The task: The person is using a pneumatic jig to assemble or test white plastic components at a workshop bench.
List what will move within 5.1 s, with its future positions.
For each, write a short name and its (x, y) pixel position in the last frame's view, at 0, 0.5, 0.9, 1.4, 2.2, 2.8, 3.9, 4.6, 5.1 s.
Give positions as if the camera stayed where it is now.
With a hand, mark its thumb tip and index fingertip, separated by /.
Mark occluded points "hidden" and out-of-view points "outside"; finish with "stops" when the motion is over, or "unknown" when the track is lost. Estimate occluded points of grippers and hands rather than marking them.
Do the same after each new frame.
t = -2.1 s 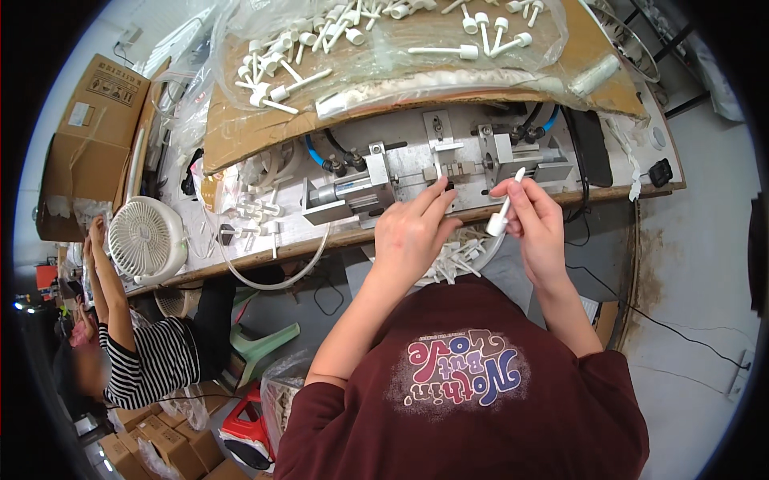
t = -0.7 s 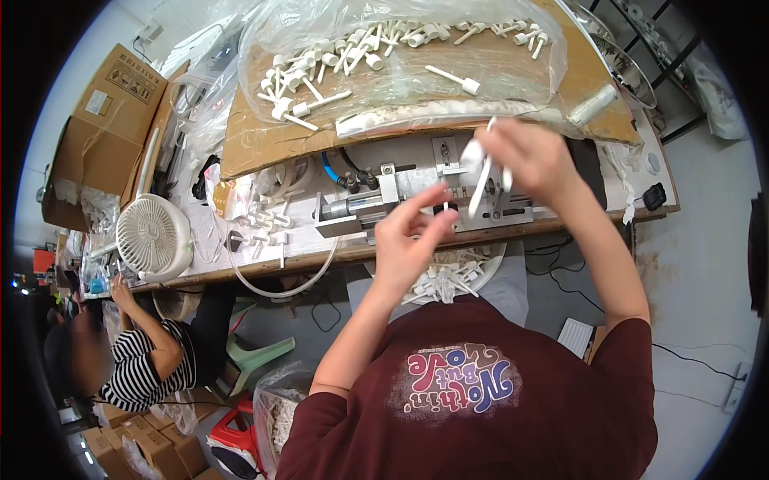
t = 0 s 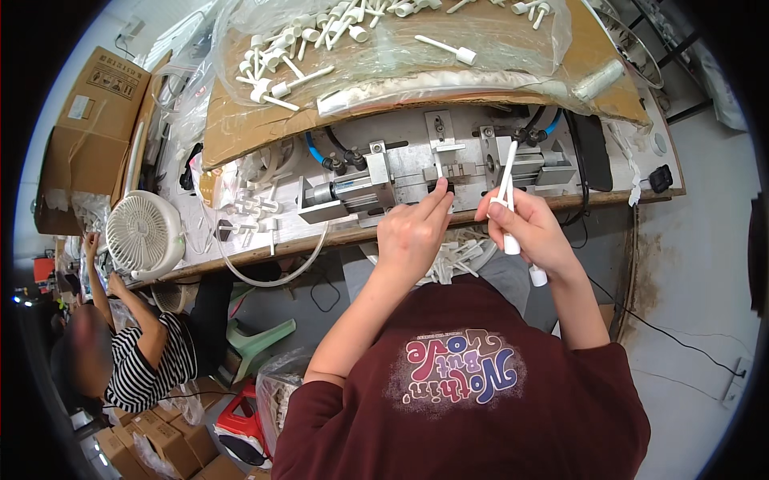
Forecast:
white plastic stem with cap: hidden (455, 249) (441, 187) (438, 173) hidden hidden hidden hidden hidden
white plastic stem with cap: (507, 180) (469, 208) (510, 220) (516, 205) (440, 176) (441, 186) hidden hidden hidden
white plastic stem with cap: (532, 262) (518, 282) (528, 268) (514, 259) (508, 203) (486, 208) (438, 176) hidden hidden
white plastic stem with cap: (447, 49) (447, 49) (447, 49) (447, 49) (447, 49) (447, 49) (508, 83) (453, 194) (439, 171)
left hand: (444, 217)/(447, 198) (477, 253)/(477, 223) (444, 224)/(446, 202) (449, 220)/(447, 197) (444, 220)/(445, 202) (471, 245)/(477, 219) (440, 220)/(443, 203) (454, 279)/(447, 251) (447, 273)/(445, 249)
right hand: (492, 200)/(481, 217) (467, 228)/(466, 245) (499, 194)/(495, 222) (512, 176)/(503, 202) (510, 192)/(500, 183) (483, 182)/(478, 187) (498, 98)/(491, 77) (461, 229)/(455, 203) (459, 223)/(445, 196)

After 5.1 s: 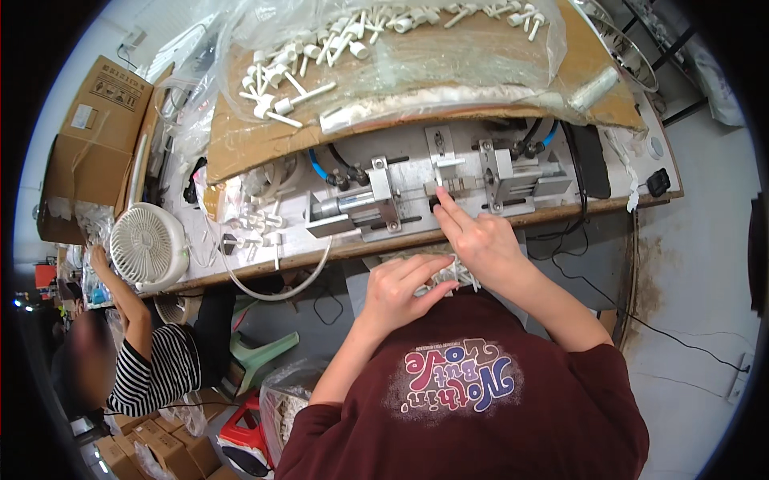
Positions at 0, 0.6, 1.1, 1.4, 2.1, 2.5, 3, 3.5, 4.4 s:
clear plastic bag: (387, 50) outside outside outside outside outside outside outside outside
pile of white plastic parts: (324, 50) (324, 50) (362, 12) outside (373, 17) (393, 25) (380, 30) (379, 7) (384, 31)
left hand: (449, 285)/(447, 261) (307, 224)/(258, 198) (340, 65)/(266, 61) (391, 56)/(322, 29) outside outside (319, 51)/(263, 38) (412, 78)/(327, 20) (290, 29)/(308, 28)
right hand: (460, 235)/(445, 209) outside unknown

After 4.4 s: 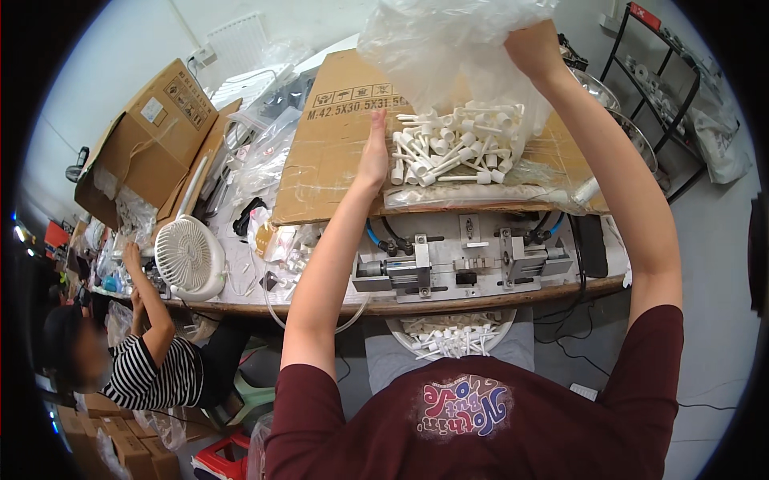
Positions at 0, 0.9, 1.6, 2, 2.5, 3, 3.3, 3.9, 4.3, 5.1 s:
clear plastic bag: (457, 48) (462, 40) (543, 88) (501, 54) (395, 33) (548, 66) (553, 44) (199, 54) (181, 85) (252, 121)
pile of white plastic parts: (457, 146) (476, 151) stops
left hand: (373, 112)/(380, 111) (490, 59)/(470, 29) (553, 109)/(542, 59) (528, 97)/(504, 35) (515, 79)/outside (479, 62)/outside unknown
right hand: (477, 5)/outside (554, 97)/(552, 85) (565, 102)/(562, 93) (553, 105)/(543, 97) (553, 117)/(543, 118) (512, 28)/outside outside (504, 150)/(542, 70) (580, 311)/(584, 300) (503, 318)/(500, 310)

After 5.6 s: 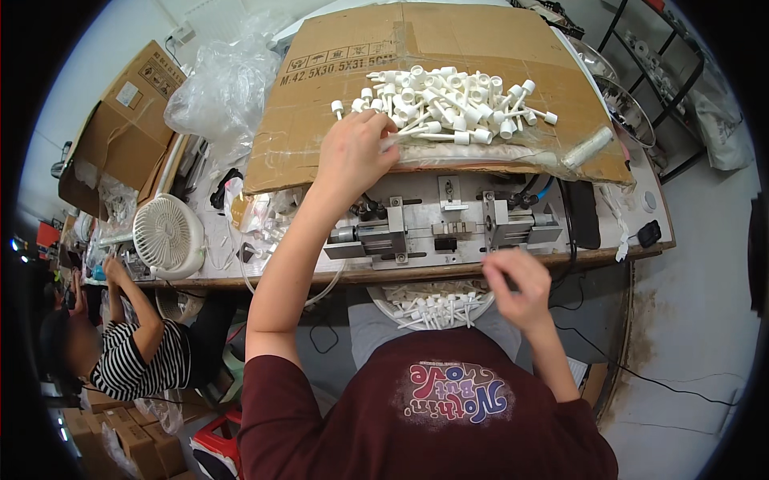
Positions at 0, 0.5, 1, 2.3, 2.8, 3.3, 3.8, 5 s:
white plastic stem with cap: (402, 134) (416, 197) (445, 228) hidden hidden hidden hidden hidden
white plastic stem with cap: (445, 137) (445, 137) (457, 161) (455, 241) (447, 233) hidden hidden hidden
white plastic stem with cap: hidden hidden hidden hidden (405, 70) (431, 210) (465, 264) hidden
left hand: (389, 146)/(388, 133) (419, 229)/(417, 206) (448, 266)/(451, 249) (425, 127)/(437, 113) (414, 76)/(411, 67) (421, 197)/(436, 189) (452, 271)/(457, 253) (427, 292)/(406, 242)
right hand: (490, 266)/(490, 264) (455, 144)/(464, 137) (455, 174)/(462, 166) (460, 271)/(459, 259) (456, 266)/(451, 255) (455, 267)/(453, 253) (461, 285)/(469, 255) (622, 219)/(629, 217)

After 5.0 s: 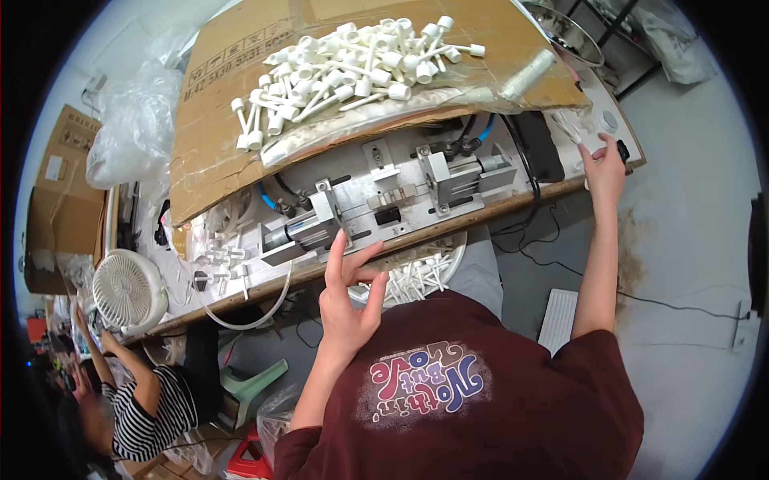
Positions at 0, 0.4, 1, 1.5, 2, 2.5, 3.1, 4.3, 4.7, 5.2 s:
white plastic stem with cap: hidden hidden (358, 115) (392, 208) (387, 196) (386, 213) hidden hidden hidden hidden
white plastic stem with cap: hidden hidden (369, 97) (377, 95) (388, 103) (414, 203) (382, 196) hidden hidden hidden
white plastic stem with cap: hidden hidden hidden hidden hidden hidden (365, 66) (387, 199) (384, 197) hidden
white plastic stem with cap: hidden hidden hidden hidden hidden (379, 95) (379, 95) (409, 112) (429, 150) (392, 197)
left hand: (380, 275)/(339, 230) (401, 279)/(382, 236) (372, 218)/(346, 182) (396, 244)/(396, 223) (398, 239)/(398, 221) (369, 163)/(357, 148) (361, 74)/(350, 75) (399, 240)/(397, 222) (407, 237)/(399, 216) (349, 90)/(332, 92)
right hand: (584, 145)/(592, 141) (403, 56)/(377, 42) (369, 134)/(377, 125) (403, 94)/(401, 77) (397, 120)/(401, 103) (424, 235)/(422, 215) (402, 233)/(399, 225) (410, 120)/(408, 101) (433, 185)/(429, 162) (413, 234)/(406, 225)

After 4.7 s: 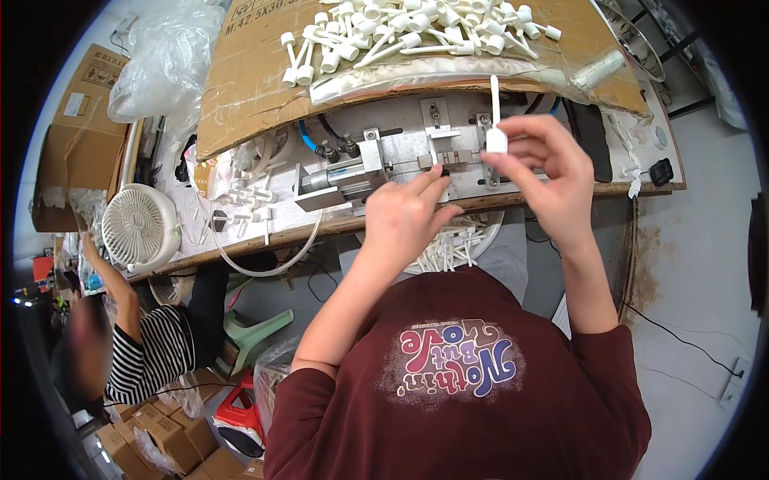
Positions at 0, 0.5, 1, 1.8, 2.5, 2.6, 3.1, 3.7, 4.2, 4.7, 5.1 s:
white plastic stem with cap: (496, 118) (440, 161) (432, 157) hidden hidden hidden hidden hidden hidden hidden hidden
white plastic stem with cap: (392, 48) (404, 58) (417, 70) (434, 160) (439, 184) (439, 184) hidden hidden hidden hidden hidden
white plastic stem with cap: (441, 49) (441, 49) (441, 49) (439, 53) (456, 165) (444, 167) (433, 154) hidden hidden hidden hidden
white plastic stem with cap: hidden hidden hidden hidden hidden hidden hidden (394, 70) (432, 183) (433, 151) (439, 184)
white plastic stems with caps: hidden hidden hidden hidden hidden hidden hidden hidden (426, 37) (474, 42) (476, 145)
left hand: (450, 205)/(446, 181) (414, 41)/(393, 41) (436, 74)/(412, 59) (437, 208)/(441, 188) (412, 127)/(402, 102) (405, 81)/(397, 54) (390, 41)/(385, 25) (388, 79)/(387, 58) (439, 214)/(433, 197) (441, 202)/(442, 184) (455, 194)/(442, 165)
right hand: (495, 155)/(496, 130) (456, 203)/(451, 192) (453, 203)/(449, 192) (459, 51)/(466, 36) (457, 201)/(467, 179) (454, 215)/(459, 197) (445, 198)/(449, 196) (427, 27)/(434, 3) (431, 41)/(428, 24) (467, 53)/(467, 31) (471, 154)/(466, 127)

